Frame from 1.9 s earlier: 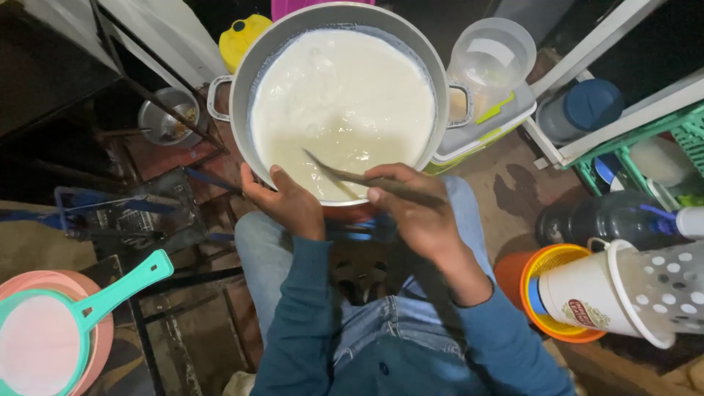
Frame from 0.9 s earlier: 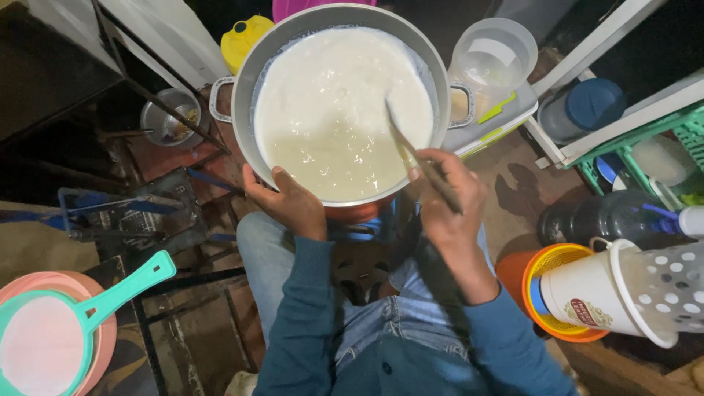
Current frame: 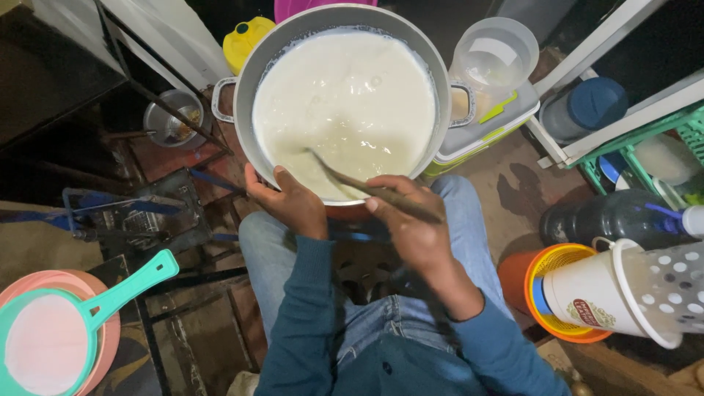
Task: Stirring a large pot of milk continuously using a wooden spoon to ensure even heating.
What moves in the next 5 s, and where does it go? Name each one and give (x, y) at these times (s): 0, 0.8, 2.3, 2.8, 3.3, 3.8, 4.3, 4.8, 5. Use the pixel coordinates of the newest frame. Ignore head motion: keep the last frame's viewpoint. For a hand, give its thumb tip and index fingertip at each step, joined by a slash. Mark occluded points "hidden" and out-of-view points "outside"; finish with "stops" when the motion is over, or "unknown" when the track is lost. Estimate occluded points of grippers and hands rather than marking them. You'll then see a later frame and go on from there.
wooden spoon: (371, 190) (442, 160) (365, 123) (423, 124) (387, 158) (361, 193) (406, 176) (426, 161) (417, 174)
right hand: (370, 201)/(368, 186) (435, 167)/(442, 151) (367, 134)/(363, 117) (429, 133)/(426, 117) (386, 170)/(384, 155) (359, 202)/(356, 187) (406, 186)/(406, 169) (425, 169)/(424, 156) (413, 186)/(416, 169)

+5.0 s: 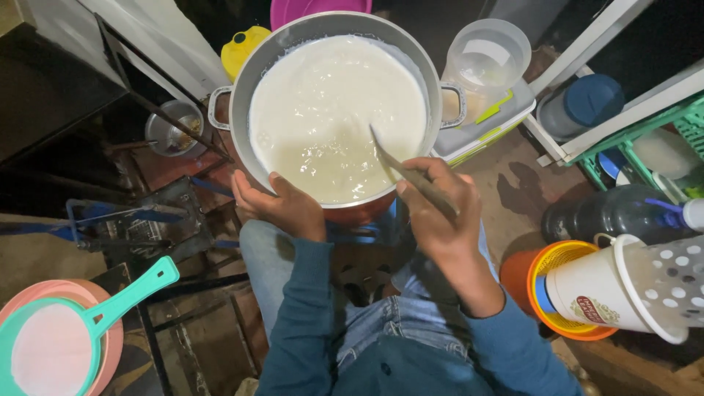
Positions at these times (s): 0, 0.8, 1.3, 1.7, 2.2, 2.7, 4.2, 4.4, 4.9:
wooden spoon: (407, 174) (326, 174) (361, 121) (386, 124) (362, 137) (345, 176) (374, 169) (363, 175) (374, 169)
right hand: (404, 185)/(406, 169) (325, 187)/(319, 171) (363, 131)/(362, 116) (383, 133)/(381, 121) (360, 150)/(357, 137) (345, 191)/(343, 177) (372, 181)/(373, 166) (362, 188)/(363, 172) (376, 179)/(377, 164)

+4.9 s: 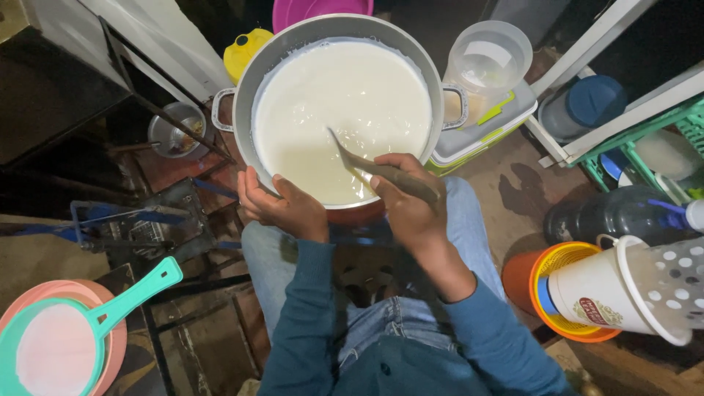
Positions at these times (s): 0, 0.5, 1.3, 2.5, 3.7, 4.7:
wooden spoon: (376, 169) (399, 158) (349, 194) (379, 177) (374, 171) (361, 182)
right hand: (378, 179)/(379, 165) (398, 169)/(400, 155) (344, 205)/(345, 190) (378, 185)/(379, 170) (379, 184)/(377, 168) (363, 190)/(363, 177)

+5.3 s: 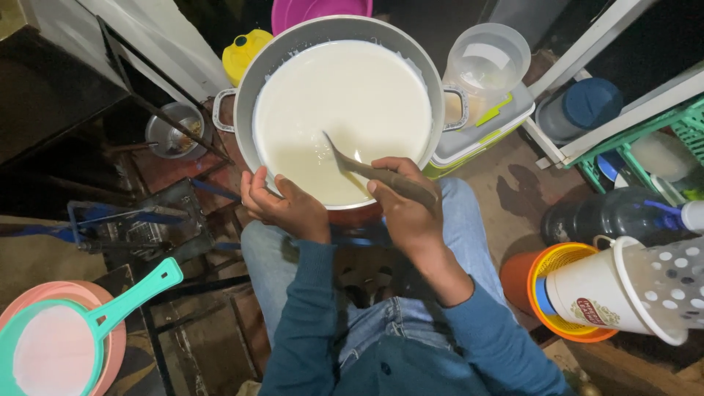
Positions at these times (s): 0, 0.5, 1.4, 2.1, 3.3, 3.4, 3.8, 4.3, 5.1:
wooden spoon: (373, 173) (389, 166) (357, 189) (400, 165) (357, 192) (356, 190) (365, 185) (370, 180) (359, 187)
right hand: (377, 184)/(377, 170) (392, 176)/(390, 162) (358, 201)/(356, 186) (399, 177)/(399, 163) (356, 205)/(355, 189) (357, 203)/(356, 189) (365, 193)/(366, 180) (372, 189)/(371, 176) (358, 199)/(359, 185)

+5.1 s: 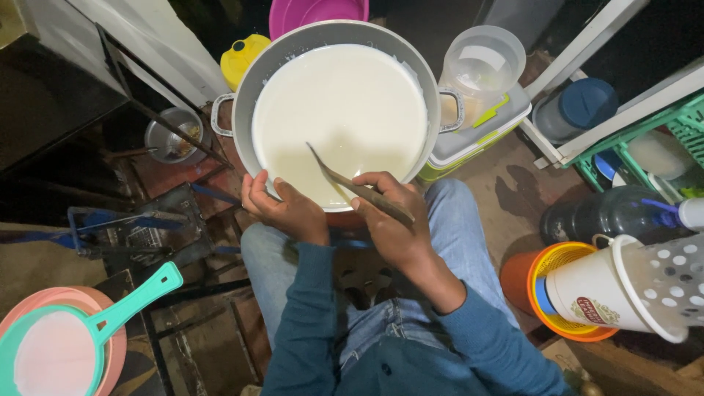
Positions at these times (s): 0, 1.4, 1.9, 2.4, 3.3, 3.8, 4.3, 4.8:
wooden spoon: (356, 188) (372, 188) (331, 173) (359, 137) (359, 189) (364, 179) (381, 167) (381, 168)
right hand: (355, 200)/(356, 186) (368, 200)/(368, 183) (331, 187)/(326, 170) (362, 152)/(355, 137) (351, 203)/(352, 184) (365, 189)/(364, 176) (384, 178)/(386, 162) (384, 177)/(386, 162)

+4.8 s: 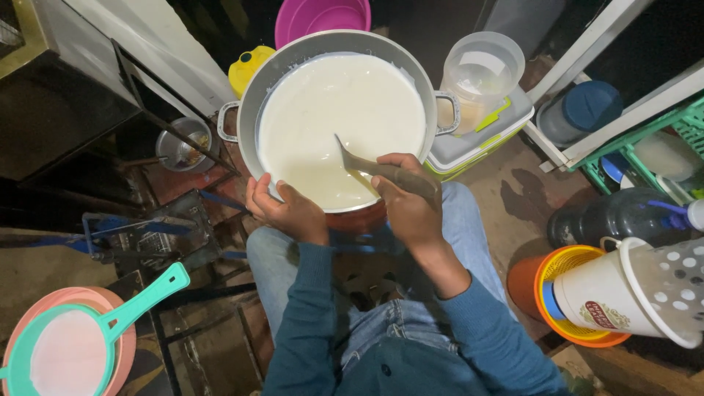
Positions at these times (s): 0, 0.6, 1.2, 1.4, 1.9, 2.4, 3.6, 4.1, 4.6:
wooden spoon: (377, 168) (377, 168) (376, 169) (377, 168) (368, 177) (359, 185) (359, 191) (327, 157) (395, 117)
right hand: (380, 178)/(383, 163) (377, 179)/(380, 164) (377, 176)/(380, 161) (376, 178)/(380, 162) (371, 185)/(372, 172) (360, 193)/(360, 181) (355, 204)/(355, 188) (329, 167)/(321, 155) (399, 127)/(397, 111)

